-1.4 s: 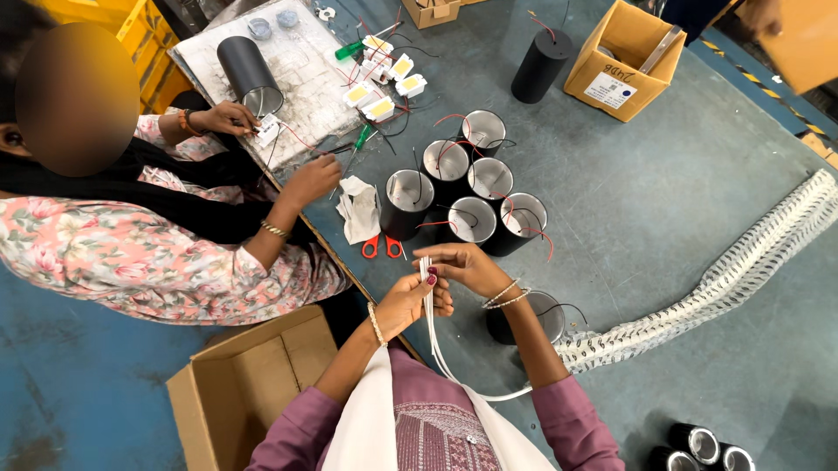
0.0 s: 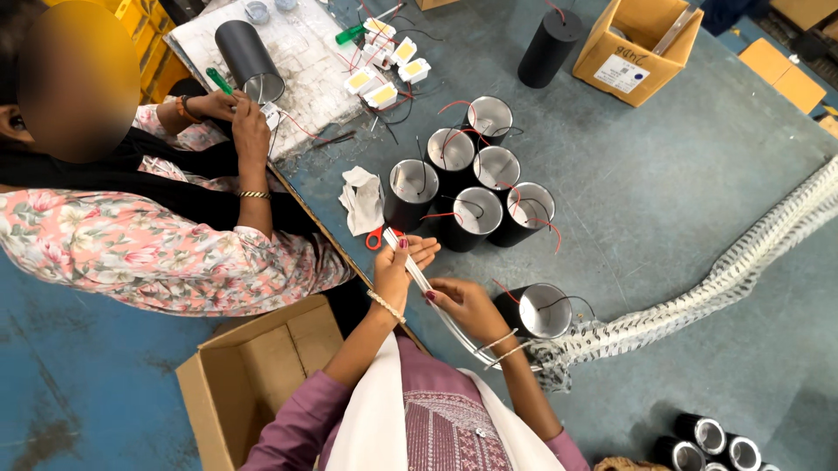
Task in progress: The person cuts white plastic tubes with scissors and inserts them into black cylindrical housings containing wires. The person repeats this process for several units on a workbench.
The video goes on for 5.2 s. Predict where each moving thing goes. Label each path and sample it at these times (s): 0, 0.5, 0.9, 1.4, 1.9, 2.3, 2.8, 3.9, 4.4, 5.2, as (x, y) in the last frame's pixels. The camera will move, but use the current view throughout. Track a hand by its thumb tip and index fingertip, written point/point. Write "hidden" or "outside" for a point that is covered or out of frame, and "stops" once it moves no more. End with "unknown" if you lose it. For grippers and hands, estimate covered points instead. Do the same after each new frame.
red-handled scissors: (380, 234) (380, 234) (380, 234) (380, 234) (382, 222) (396, 228) (421, 269) (415, 270) (414, 270) (416, 285)
bunch of long white tubes: (443, 314) (426, 309) (413, 301) (429, 309) (403, 280) (405, 275) (398, 256) (436, 234) (433, 230) (445, 250)
left hand: (401, 242)/(418, 242) (384, 250)/(399, 249) (363, 247)/(333, 235) (386, 316)/(384, 317) (368, 310)/(371, 309) (370, 304)/(371, 305) (368, 282)/(366, 285) (398, 274)/(402, 283) stops
right hand: (432, 295)/(426, 285) (416, 302)/(407, 310) (407, 303)/(405, 312) (396, 316)/(397, 322) (381, 234)/(404, 233) (396, 253)/(415, 239) (433, 297)/(447, 288) (419, 303)/(405, 321) (423, 307)/(409, 324) (423, 326)/(419, 340)

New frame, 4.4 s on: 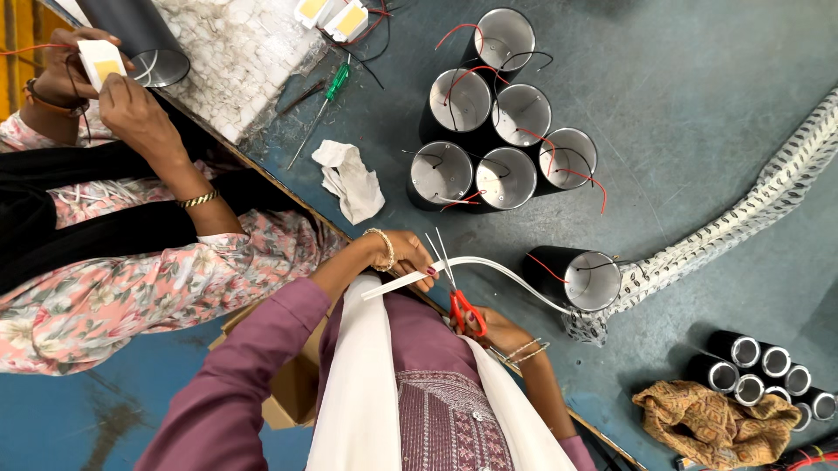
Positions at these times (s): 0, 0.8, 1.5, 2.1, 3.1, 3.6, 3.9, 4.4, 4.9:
red-handled scissors: (457, 296) (457, 301) (472, 275) (471, 294) stops
bunch of long white tubes: (478, 260) (492, 270) (519, 294) stops
bunch of short white tubes: hidden hidden (408, 261) (429, 251) (440, 155) (445, 151) (447, 153) (449, 153) (444, 163)
short white tube: hidden hidden hidden hidden (552, 105) (533, 93) (534, 93) (511, 118) (511, 122)
left hand: (427, 272)/(434, 276) (423, 265)/(428, 267) (422, 240)/(426, 240) (432, 222)/(440, 216) (464, 159)/(462, 143) (472, 155)/(469, 152) (470, 154)/(471, 152) (474, 156)/(471, 151) (460, 165)/(454, 158)
right hand: (466, 313)/(451, 324) (464, 319)/(460, 327) (477, 290)/(499, 275) (437, 257)/(433, 259) (515, 129)/(508, 127) (499, 124)/(498, 126) (498, 124)/(498, 126) (489, 141)/(483, 134) (488, 142)/(480, 134)

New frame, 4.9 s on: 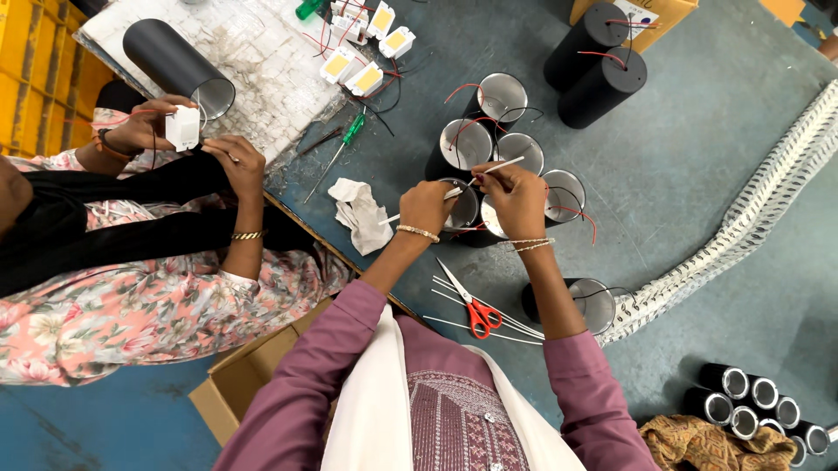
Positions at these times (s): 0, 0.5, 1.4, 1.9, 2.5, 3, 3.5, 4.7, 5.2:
red-handled scissors: (473, 305) (473, 305) (473, 305) (473, 305) (526, 296) (668, 425) (711, 438) outside outside
bunch of long white tubes: (511, 324) (511, 324) (511, 324) (511, 324) (511, 324) (530, 321) (527, 327) (638, 388) (652, 396)
bunch of short white tubes: (443, 198) (442, 192) (360, 179) (321, 149) (435, 266) (489, 291) (487, 304) (596, 401) (613, 412)
short white tube: (499, 166) (465, 174) (390, 158) (347, 111) (347, 111) (347, 111) hidden hidden hidden
black cylindrical housing with wires: (458, 209) (458, 209) (390, 179) (352, 133) stops
left hand: (456, 199)/(451, 193) (448, 190)/(445, 192) (371, 175)/(368, 190) (338, 145)/(328, 148) (446, 268)/(438, 261) (523, 337)/(526, 300) (517, 330)/(514, 320) (633, 402)/(625, 418) (650, 417)/(638, 428)
right hand: (483, 176)/(476, 170) (458, 190)/(456, 185) (543, 215)/(532, 211) (500, 297)/(495, 293) (490, 304)/(502, 291) (609, 427)/(614, 417) (636, 427)/(645, 422) (651, 394)/(632, 391) (666, 403)/(650, 396)

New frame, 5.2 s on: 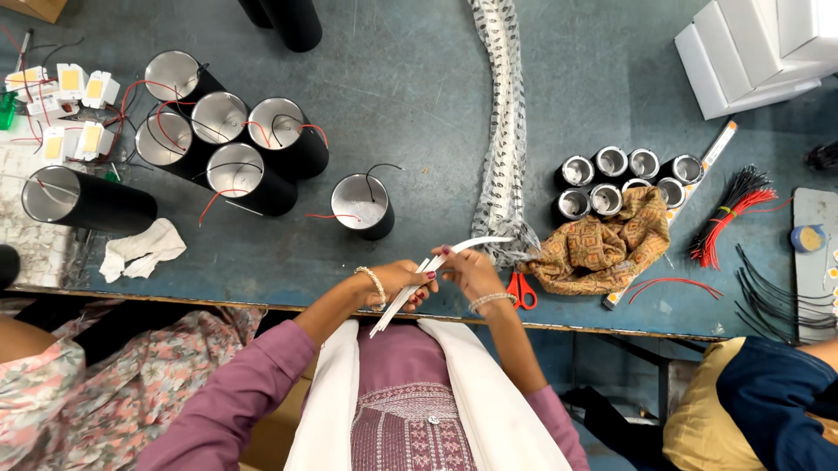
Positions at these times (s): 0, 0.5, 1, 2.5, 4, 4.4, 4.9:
bunch of long white tubes: (448, 253) (451, 259) (463, 252) (471, 276) (476, 269) (462, 264) (461, 268)
bunch of short white tubes: (401, 294) (394, 307) (421, 296) (448, 307) (443, 308) (428, 312) (421, 314)
left hand: (434, 276)/(433, 291) (440, 283)/(440, 296) (439, 280)/(445, 285) (453, 317)/(461, 311) (446, 317)/(452, 318) (430, 321)/(437, 324) (418, 323)/(427, 323)
right hand: (448, 254)/(438, 256) (443, 266)/(431, 266) (460, 254)/(453, 254) (456, 297)/(455, 297) (466, 276)/(461, 276) (454, 271)/(448, 271) (452, 274)/(443, 274)

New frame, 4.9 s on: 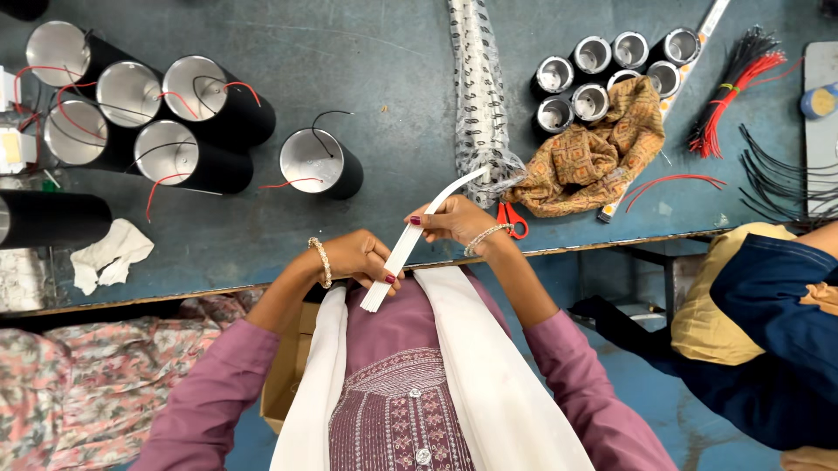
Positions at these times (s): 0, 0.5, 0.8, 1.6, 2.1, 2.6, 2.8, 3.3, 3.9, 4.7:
red-handled scissors: (509, 217) (509, 217) (509, 217) (498, 205) (499, 219) (507, 266) (488, 265) (429, 242) (430, 243) (447, 246)
bunch of long white tubes: (432, 207) (435, 206) (470, 195) (436, 212) (362, 253) (385, 225) (385, 225) (388, 224) (384, 224) (426, 274)
bunch of short white tubes: (392, 267) (383, 267) (371, 257) (351, 261) (348, 262) (358, 250) (360, 255) (365, 255) (360, 249) (352, 245)
left hand: (389, 278)/(400, 275) (384, 278)/(393, 276) (376, 266)/(388, 260) (381, 241)/(385, 242) (374, 248)/(375, 247) (378, 236)/(385, 237) (382, 237)/(387, 238) (386, 238)/(393, 240) (382, 235)/(388, 235) (372, 227)/(375, 229)
right hand: (418, 218)/(410, 220) (412, 217)/(406, 219) (399, 211)/(395, 211) (495, 220)/(502, 216) (495, 245)/(511, 236) (507, 291)/(496, 284) (494, 285)/(481, 277) (440, 269)/(443, 267) (438, 269)/(445, 271) (455, 272)/(462, 276)

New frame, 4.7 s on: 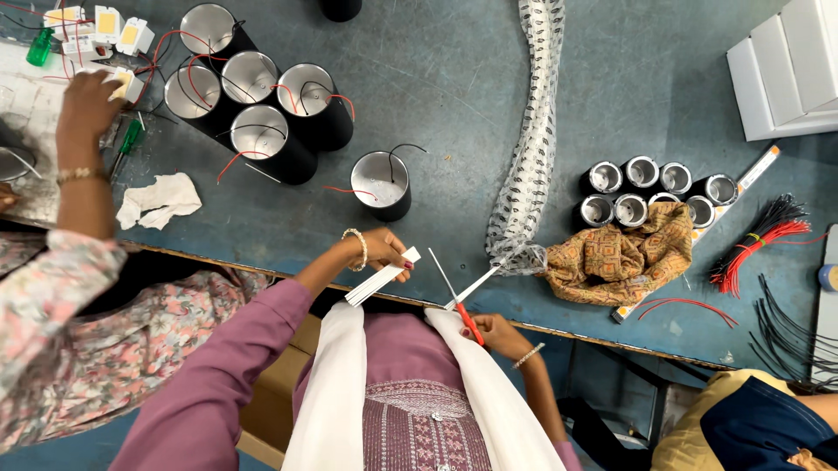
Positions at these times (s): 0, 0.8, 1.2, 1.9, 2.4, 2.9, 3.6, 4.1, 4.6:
red-handled scissors: (460, 307) (496, 278) (509, 301) stops
bunch of short white tubes: (382, 276) (450, 221) (384, 233) stops
short white tube: hidden hidden (447, 216) (397, 142) (363, 128) (392, 149) (374, 163) (362, 169) (349, 175)
left hand: (408, 265)/(409, 268) (465, 185)/(460, 192) (397, 192)/(393, 171) (375, 165)/(377, 160) (364, 168)/(367, 164) (364, 178)/(365, 172) (376, 188)/(377, 185) (340, 194)/(344, 182) (315, 214)/(321, 206)
right hand: (466, 333)/(471, 339) (486, 283)/(505, 265) (437, 238)/(427, 237) (392, 153)/(394, 148) (369, 151)/(375, 147) (388, 157)/(395, 153) (386, 178)/(387, 173) (366, 184)/(369, 176) (404, 228)/(430, 232)

